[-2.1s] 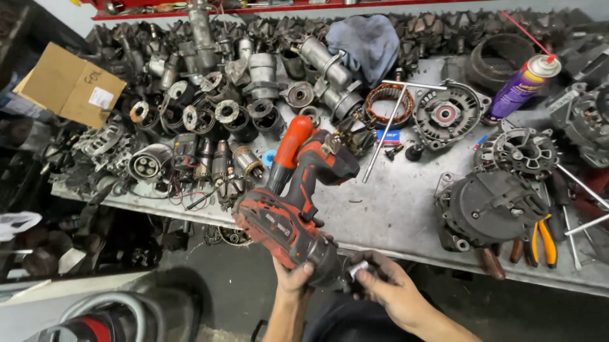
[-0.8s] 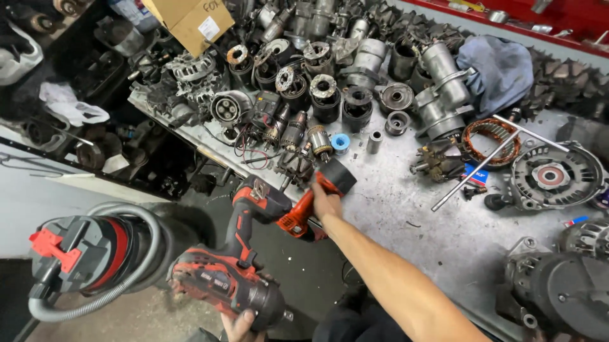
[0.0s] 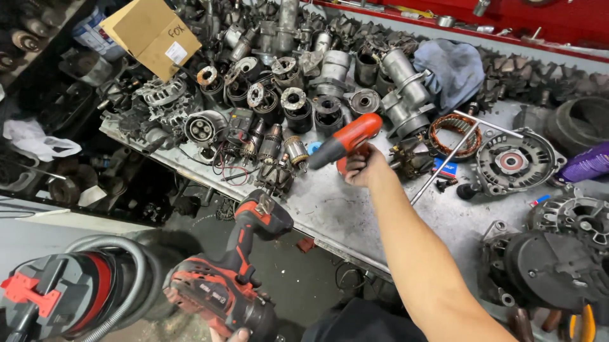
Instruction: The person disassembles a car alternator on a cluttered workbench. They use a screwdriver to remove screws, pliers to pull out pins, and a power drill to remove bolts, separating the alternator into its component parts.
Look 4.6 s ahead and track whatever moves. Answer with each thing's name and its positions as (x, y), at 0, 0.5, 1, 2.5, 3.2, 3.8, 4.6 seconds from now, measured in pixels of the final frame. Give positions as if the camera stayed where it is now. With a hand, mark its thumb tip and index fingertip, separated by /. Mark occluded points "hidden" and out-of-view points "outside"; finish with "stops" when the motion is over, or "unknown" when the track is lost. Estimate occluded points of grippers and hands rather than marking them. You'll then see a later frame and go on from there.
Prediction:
red and black impact wrench: (226, 280) (244, 262) (256, 237) (500, 268) outside outside outside
orange cordless drill: (350, 141) (359, 142) stops
chrome socket: hidden hidden (369, 239) hidden hidden (573, 300) hidden
left hand: (250, 325)/(235, 276) (260, 323)/(249, 265) (276, 305)/(291, 250) outside/(552, 308) outside (548, 308)/(583, 235) (535, 310)/(598, 252)
right hand: (361, 143)/(362, 154) (366, 148)/(366, 157) (374, 229)/(367, 223) (523, 323)/(497, 306) outside outside outside

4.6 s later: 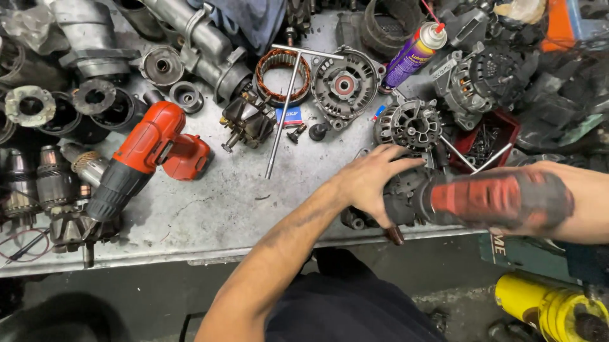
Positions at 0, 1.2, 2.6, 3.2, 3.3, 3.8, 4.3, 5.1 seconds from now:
red and black impact wrench: (495, 201) (555, 228) (194, 241) (181, 219) (181, 220) stops
chrome socket: hidden (447, 194) (96, 340) (112, 317) (113, 318) (111, 323) (122, 309) (122, 309)
alternator body: (388, 195) (396, 193) (394, 196) (394, 196) (394, 196) (394, 196) (400, 194) (401, 190)
left hand: (392, 237)/(423, 161) (413, 213)/(424, 190) (200, 276)/(160, 240) (195, 248)/(141, 222) (194, 245)/(139, 222) (196, 246)/(140, 222) (397, 231)/(400, 172) (407, 224)/(382, 143)
right hand: (485, 219)/(458, 188) (543, 275)/(536, 247) (401, 197)/(422, 169) (425, 199)/(435, 175) (426, 203)/(436, 178) (419, 200)/(430, 183) (415, 200)/(423, 180) (421, 209)/(429, 190)

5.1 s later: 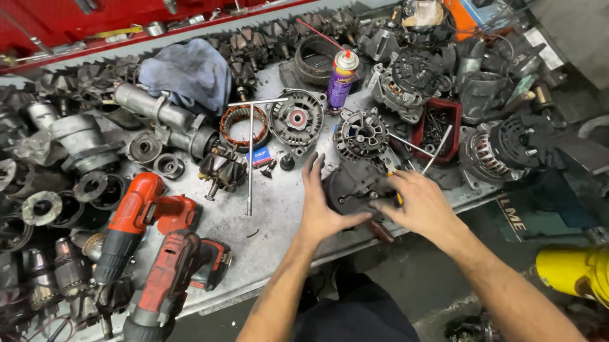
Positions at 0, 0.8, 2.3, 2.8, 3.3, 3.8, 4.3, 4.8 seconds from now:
long black-handled screwdriver: hidden hidden (426, 167) (419, 161) (405, 150) (393, 141) (491, 153) (418, 261)
left hand: (370, 218)/(325, 156) (373, 225)/(338, 150) (341, 178)/(327, 163) (329, 199)/(312, 210) (308, 183)/(300, 191) (292, 230)/(288, 237) (373, 221)/(350, 185) (379, 197)/(358, 159)
right hand: (380, 202)/(382, 183) (380, 207)/(377, 177) (387, 185)/(386, 167) (409, 154)/(411, 150) (394, 159)/(405, 157) (394, 155)/(409, 149) (539, 174)/(496, 146) (420, 286)/(422, 258)

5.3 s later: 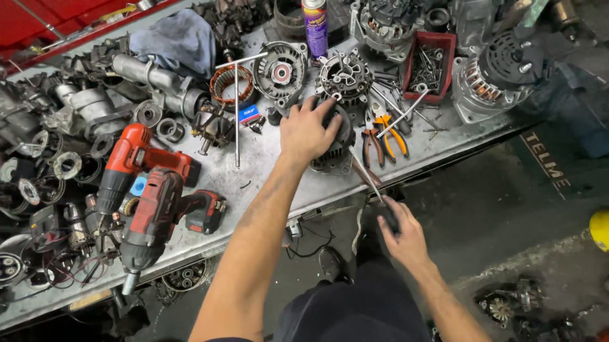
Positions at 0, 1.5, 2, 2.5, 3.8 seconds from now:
alternator body: (326, 140) (325, 131) (333, 129) (330, 138) (341, 139)
black plastic alternator cover: (328, 130) (327, 124) (336, 122) (332, 128) (345, 130)
long black-handled screwdriver: (383, 202) (367, 181) (359, 168) (382, 190) (379, 143)
left hand: (340, 120)/(332, 99) (347, 150)/(322, 95) (353, 150)/(329, 92) (348, 153)/(329, 99) (356, 157)/(343, 100)
right hand: (380, 218)/(385, 197) (362, 193)/(367, 168) (361, 179)/(353, 163) (377, 202)/(377, 177) (380, 154)/(372, 129)

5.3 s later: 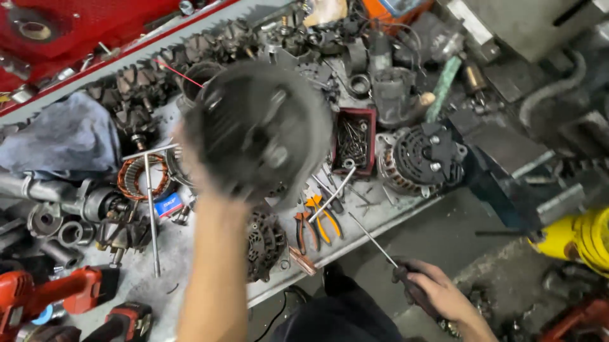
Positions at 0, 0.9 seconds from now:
black plastic alternator cover: (259, 131) (120, 248)
long black-handled screwdriver: (400, 269) (316, 194)
left hand: (185, 123)/(229, 98) (149, 251)/(35, 267)
right hand: (409, 274)/(395, 263) (316, 215)/(317, 189)

